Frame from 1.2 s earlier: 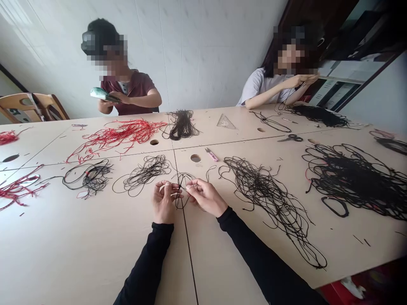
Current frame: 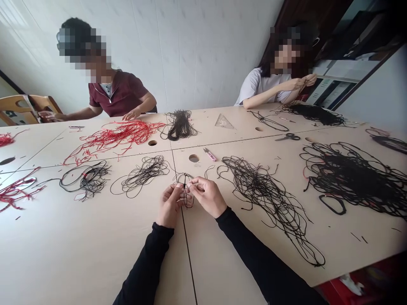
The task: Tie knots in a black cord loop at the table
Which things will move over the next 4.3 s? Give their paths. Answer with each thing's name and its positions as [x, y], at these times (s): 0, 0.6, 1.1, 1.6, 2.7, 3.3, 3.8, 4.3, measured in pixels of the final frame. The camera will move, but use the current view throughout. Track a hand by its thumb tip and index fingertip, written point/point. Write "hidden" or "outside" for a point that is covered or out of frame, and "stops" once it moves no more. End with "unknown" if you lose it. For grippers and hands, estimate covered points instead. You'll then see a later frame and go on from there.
black cord loop: [185, 189] [182, 190] [182, 189] [173, 191] [165, 238] [166, 235] [164, 236] [161, 234]
left hand: [183, 184]/[183, 187] [179, 185]/[177, 189] [180, 185]/[178, 189] [165, 184]/[163, 189] [160, 238]/[155, 237] [161, 232]/[157, 232] [158, 231]/[154, 235] [152, 230]/[151, 236]
right hand: [188, 185]/[188, 188] [186, 187]/[185, 191] [187, 188]/[188, 192] [277, 196]/[269, 197] [253, 232]/[245, 227] [255, 230]/[247, 228] unknown

